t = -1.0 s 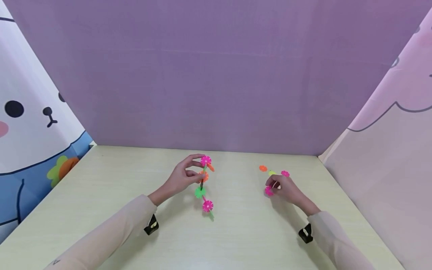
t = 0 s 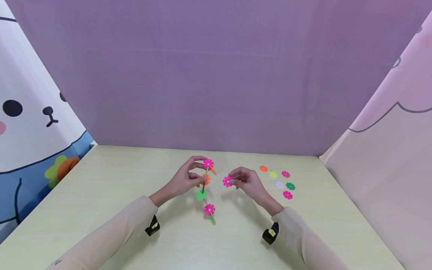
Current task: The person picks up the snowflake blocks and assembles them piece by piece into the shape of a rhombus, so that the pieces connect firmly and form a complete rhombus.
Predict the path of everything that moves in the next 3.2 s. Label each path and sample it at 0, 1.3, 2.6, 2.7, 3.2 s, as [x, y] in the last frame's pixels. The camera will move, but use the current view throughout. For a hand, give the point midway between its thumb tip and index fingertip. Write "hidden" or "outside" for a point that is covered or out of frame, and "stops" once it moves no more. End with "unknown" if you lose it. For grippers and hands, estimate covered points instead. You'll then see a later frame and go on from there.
pink snowflake block: [227, 181] [219, 177] [217, 175] stops
right hand: [229, 179] [221, 175] [219, 173] stops

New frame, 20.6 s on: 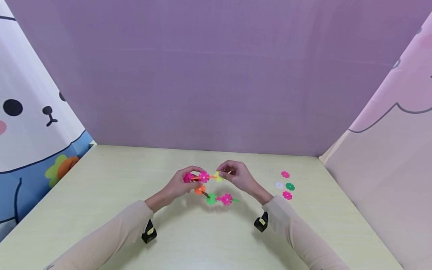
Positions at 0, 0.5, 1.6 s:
right hand: [217, 173] [229, 174] [275, 182]

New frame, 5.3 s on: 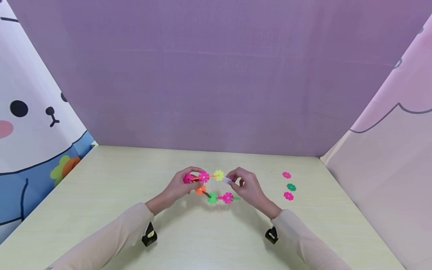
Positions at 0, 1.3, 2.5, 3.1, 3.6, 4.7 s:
orange snowflake block: [212, 176] [212, 176] [209, 179] [206, 178] [204, 177] [203, 175]
yellow snowflake block: [219, 175] [218, 173] [215, 175] [213, 174] [211, 174] [209, 171]
white snowflake block: [228, 179] [227, 177] [224, 178] [222, 176] [220, 175] [219, 172]
right hand: [226, 181] [225, 179] [221, 179] [220, 178] stops

